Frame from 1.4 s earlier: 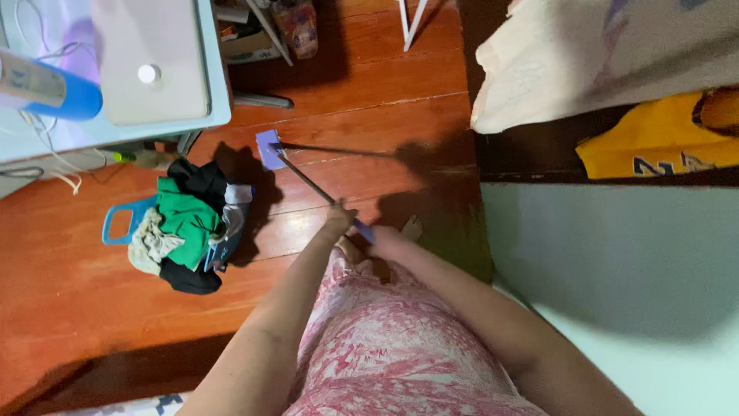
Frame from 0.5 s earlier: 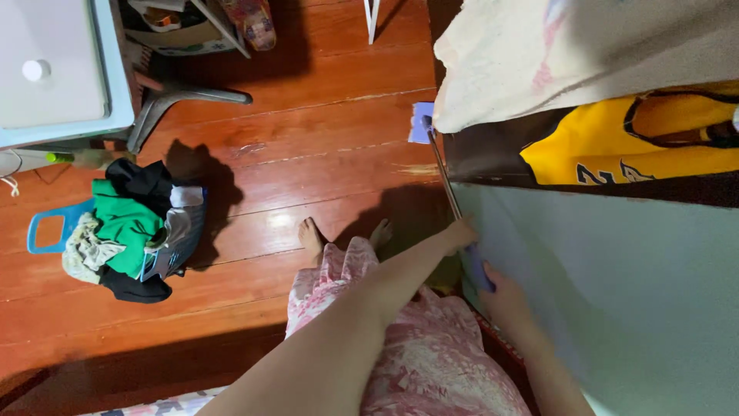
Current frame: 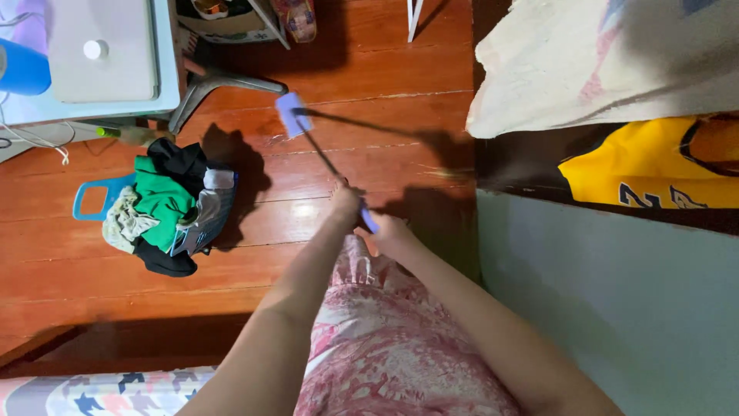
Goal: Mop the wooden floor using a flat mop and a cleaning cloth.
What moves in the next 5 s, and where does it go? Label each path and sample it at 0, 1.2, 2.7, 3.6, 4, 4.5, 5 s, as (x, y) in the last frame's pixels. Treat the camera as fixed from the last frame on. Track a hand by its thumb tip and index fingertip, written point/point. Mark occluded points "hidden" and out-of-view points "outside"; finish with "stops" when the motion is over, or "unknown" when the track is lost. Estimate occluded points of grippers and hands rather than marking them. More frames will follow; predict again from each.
purple flat mop with metal pole: (329, 164) (373, 103) (400, 58) (413, 45) (403, 54) (351, 54) (334, 49)
left hand: (341, 177)/(357, 185) (396, 141)/(397, 141) (421, 131)/(399, 104) (422, 104)/(406, 68) (414, 112)/(399, 81) (373, 116)/(351, 88) (357, 97)/(334, 76)
right hand: (357, 232)/(366, 222) (403, 191)/(403, 164) (423, 205)/(436, 169) (416, 162)/(429, 129) (408, 177)/(421, 146) (383, 169)/(390, 136) (370, 148)/(370, 109)

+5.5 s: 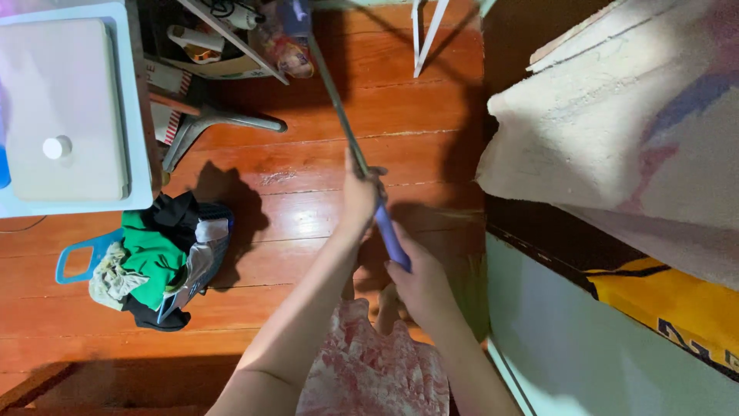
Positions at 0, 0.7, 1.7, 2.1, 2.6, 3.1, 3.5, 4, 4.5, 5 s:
purple flat mop with metal pole: (348, 131) (441, 170) (365, 152) (350, 150) (394, 152) (377, 111) (402, 124) (358, 118) (406, 145) (348, 186)
left hand: (372, 173)/(343, 148) (459, 218)/(430, 179) (382, 193)/(370, 178) (366, 187)/(354, 172) (410, 193)/(399, 176) (393, 145)/(393, 144) (412, 165)/(406, 147) (378, 159)/(374, 151) (421, 190)/(408, 166) (377, 226)/(363, 215)
right hand: (388, 263)/(394, 217) (461, 323)/(471, 277) (387, 254)/(395, 221) (372, 246)/(378, 213) (407, 256)/(415, 228) (400, 207)/(404, 188) (401, 224)/(408, 203) (377, 215)/(383, 185) (410, 250)/(419, 223) (392, 294)/(384, 281)

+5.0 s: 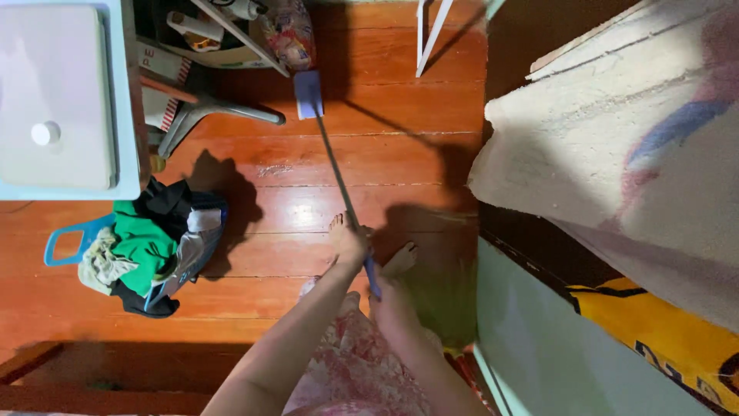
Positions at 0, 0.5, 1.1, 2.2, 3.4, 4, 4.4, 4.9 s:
purple flat mop with metal pole: (341, 185) (412, 180) (381, 119) (407, 148) (419, 204) (448, 201) (455, 169) (460, 115)
left hand: (368, 226)/(354, 214) (436, 229)/(416, 207) (397, 155)/(390, 144) (410, 210)/(402, 203) (433, 264)/(421, 235) (442, 272)/(435, 254) (453, 224)/(443, 185) (454, 154)/(452, 145)
right hand: (376, 296)/(369, 282) (444, 307)/(451, 270) (408, 222)/(410, 192) (403, 255)/(411, 229) (420, 344)/(426, 329) (429, 327)/(440, 312) (432, 278)/(449, 254) (440, 193)/(451, 167)

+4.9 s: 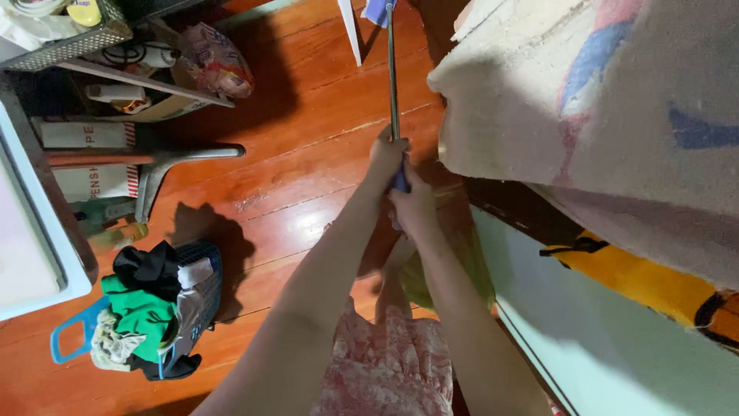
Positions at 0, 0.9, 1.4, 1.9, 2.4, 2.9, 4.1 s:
purple flat mop with metal pole: (394, 102) (416, 169) (398, 199) (402, 238) (390, 282) (400, 255) (452, 280)
left hand: (406, 140)/(402, 131) (441, 227)/(424, 204) (428, 260)/(408, 232) (437, 281)/(427, 265) (428, 293)/(424, 280) (434, 228)/(438, 226) (478, 273)/(467, 262)
right hand: (393, 191)/(397, 160) (446, 293)/(449, 267) (428, 333)/(432, 304) (443, 374)/(448, 321) outside/(442, 410) (465, 332)/(453, 336) (523, 414)/(493, 368)

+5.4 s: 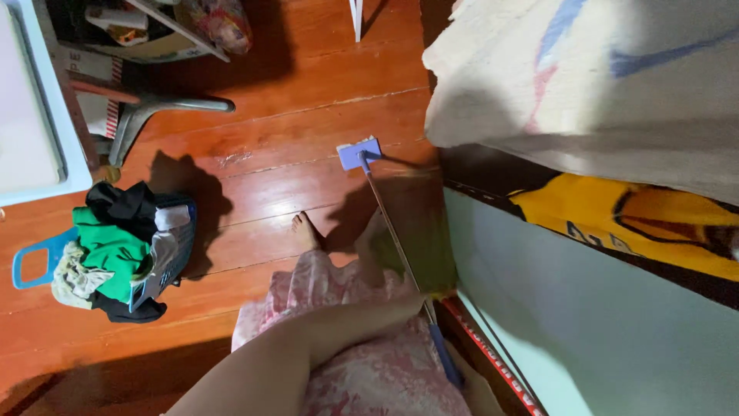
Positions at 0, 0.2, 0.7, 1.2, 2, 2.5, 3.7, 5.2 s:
purple flat mop with metal pole: (402, 254) (385, 231) (354, 204) (328, 131) (324, 104) (326, 124) (317, 171) (392, 178)
left hand: (428, 289)/(412, 270) (410, 279)/(399, 258) (372, 257)/(366, 238) (340, 188)/(344, 191) (336, 142)/(338, 145) (335, 168)/(338, 171) (332, 229)/(330, 214) (398, 245)/(392, 237)
right hand: (443, 375)/(443, 340) (420, 366)/(423, 324) (367, 329)/(375, 295) (334, 210)/(336, 189) (323, 180)/(325, 156) (328, 211)/(332, 187) (329, 266)/(332, 251) (393, 291)/(402, 272)

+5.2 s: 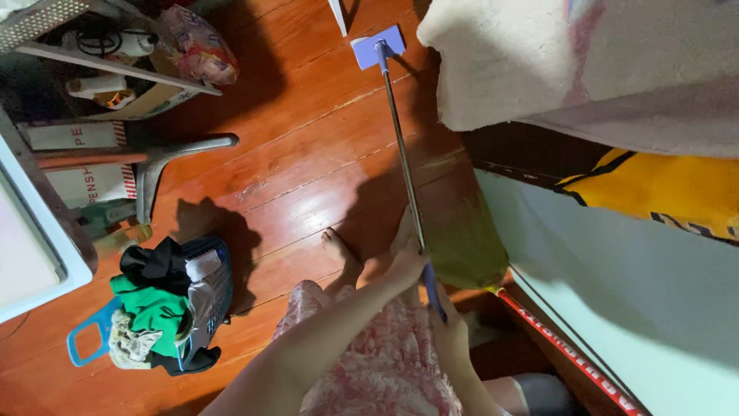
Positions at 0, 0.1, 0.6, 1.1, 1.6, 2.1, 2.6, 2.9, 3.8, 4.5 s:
purple flat mop with metal pole: (406, 179) (407, 173) (392, 92) (406, 109) (416, 84) (423, 88) (402, 74) (410, 92) (459, 207) (429, 230)
left hand: (429, 253)/(421, 243) (429, 245)/(421, 237) (411, 141)/(406, 138) (428, 210)/(424, 202) (443, 144)/(439, 144) (453, 158)/(432, 138) (412, 138)/(397, 119) (417, 142)/(403, 118) (493, 274)/(479, 274) (308, 245)/(306, 241)
right hand: (433, 311)/(440, 286) (433, 302)/(438, 278) (413, 179)/(413, 159) (436, 223)/(436, 215) (448, 180)/(445, 159) (459, 184)/(455, 176) (422, 164)/(415, 158) (428, 181)/(423, 170) (507, 332)/(499, 318) (469, 334)/(460, 333)

